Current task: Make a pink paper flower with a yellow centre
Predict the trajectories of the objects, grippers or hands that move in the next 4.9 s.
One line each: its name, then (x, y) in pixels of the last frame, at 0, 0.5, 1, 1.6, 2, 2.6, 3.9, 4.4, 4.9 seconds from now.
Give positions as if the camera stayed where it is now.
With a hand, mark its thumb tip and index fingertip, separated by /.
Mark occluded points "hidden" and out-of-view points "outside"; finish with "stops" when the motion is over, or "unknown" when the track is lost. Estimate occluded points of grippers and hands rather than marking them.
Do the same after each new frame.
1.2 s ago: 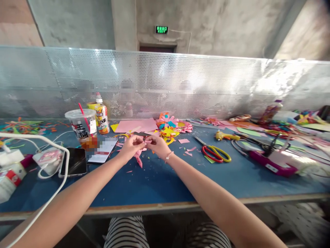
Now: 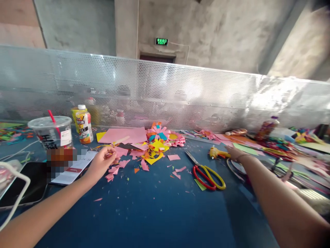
yellow hot glue gun: (218, 153) (213, 132) (151, 137) (143, 154) (140, 156) (138, 157) (139, 157) (183, 153) (158, 182)
left hand: (119, 153)/(115, 152) (116, 156)/(116, 155) (114, 166)/(120, 165) (113, 169)/(122, 166) (113, 169)/(123, 167) (113, 170)/(123, 165) (113, 169)/(122, 166) (116, 159)/(118, 154) (122, 164)/(120, 157)
right hand: (231, 149)/(227, 149) (220, 138)/(223, 141) (156, 145)/(158, 143) (147, 160)/(152, 154) (147, 163)/(150, 156) (148, 164)/(150, 156) (148, 161)/(154, 154) (182, 154)/(191, 147) (134, 159)/(135, 156)

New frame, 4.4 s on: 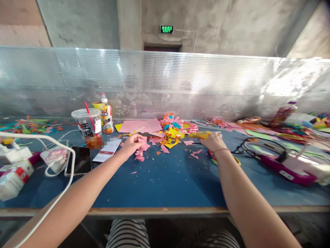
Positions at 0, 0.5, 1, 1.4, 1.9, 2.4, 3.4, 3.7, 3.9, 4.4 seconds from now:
pink paper petal chain: (141, 149) (143, 148) (141, 155) (141, 160) (138, 154) (139, 155) (142, 155) (142, 155) (141, 155) (140, 156)
yellow hot glue gun: (203, 136) (204, 143) stops
left hand: (144, 143)/(144, 139) (150, 146)/(148, 141) (143, 145)/(144, 149) (149, 151)/(148, 150) (145, 145)/(141, 144) (148, 145)/(144, 144) stops
right hand: (199, 139)/(207, 133) (160, 141)/(160, 140) (160, 142)/(160, 143) (159, 144)/(161, 144) (159, 143)/(161, 144) (157, 143)/(159, 146) (157, 144)/(160, 150) stops

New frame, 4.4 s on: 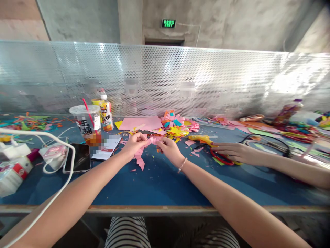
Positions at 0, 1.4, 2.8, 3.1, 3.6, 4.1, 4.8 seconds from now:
pink paper petal chain: (140, 154) (141, 155) (145, 149) (145, 148) (145, 148) (145, 148) (141, 155)
left hand: (150, 141)/(145, 140) (151, 140)/(147, 138) (146, 132)/(147, 139) (139, 129)/(138, 140) (143, 134)/(142, 136) (144, 134)/(144, 131) (152, 140)/(151, 139)
right hand: (156, 141)/(160, 146) (154, 140)/(156, 141) (158, 140)/(160, 140) (159, 139)/(161, 139) (159, 138)/(161, 136) (159, 139)/(161, 136) (156, 139)/(160, 143)

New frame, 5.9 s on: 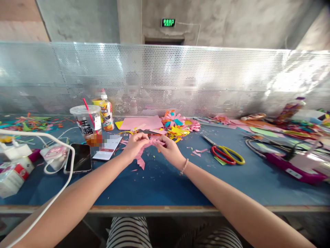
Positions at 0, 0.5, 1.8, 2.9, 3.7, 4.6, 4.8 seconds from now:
right hand: (154, 142)/(159, 146) (155, 141)/(158, 146) (156, 141)/(160, 144) (156, 140)/(157, 139) (155, 141)/(158, 141) stops

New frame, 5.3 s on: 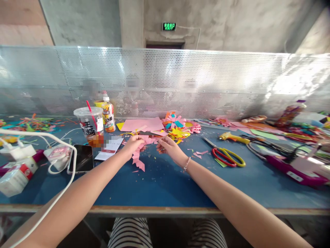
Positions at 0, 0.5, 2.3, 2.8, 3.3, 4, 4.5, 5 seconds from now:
pink paper petal chain: (137, 154) (134, 151) (139, 157) (142, 160) (141, 164) stops
yellow hot glue gun: (232, 137) (232, 137) (237, 121) (178, 132) (172, 140) stops
left hand: (145, 142)/(144, 142) (143, 142)/(140, 140) (148, 145)/(147, 144) (148, 149)/(148, 149) (148, 153)/(147, 153) stops
right hand: (158, 141)/(160, 142) (161, 146)/(160, 144) (237, 127)/(241, 123) (179, 136)/(185, 132) (174, 146)/(177, 142) (173, 148)/(176, 144) (174, 147)/(176, 144) (176, 146)/(177, 143)

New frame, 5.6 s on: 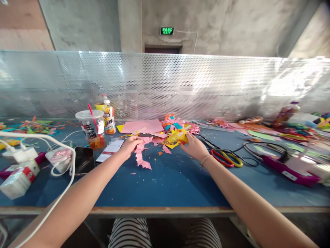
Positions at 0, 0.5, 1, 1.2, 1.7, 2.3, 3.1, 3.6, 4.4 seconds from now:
pink paper petal chain: (140, 152) (136, 146) (130, 143) (130, 141) (138, 148) (139, 150) (141, 152) stops
yellow hot glue gun: (178, 136) (186, 144) (192, 147) stops
left hand: (143, 142)/(142, 141) (138, 135)/(136, 135) (130, 129)/(129, 130) (129, 128)/(128, 129) (140, 138)/(141, 137) (141, 135)/(140, 137) (147, 138)/(147, 139) stops
right hand: (180, 143)/(183, 136) (189, 143)/(190, 138) (141, 150)/(142, 151) (145, 146)/(146, 149) (159, 134)/(157, 133) (157, 137)/(159, 136) (154, 139)/(156, 138) (155, 138)/(156, 138) (156, 138)/(157, 134)

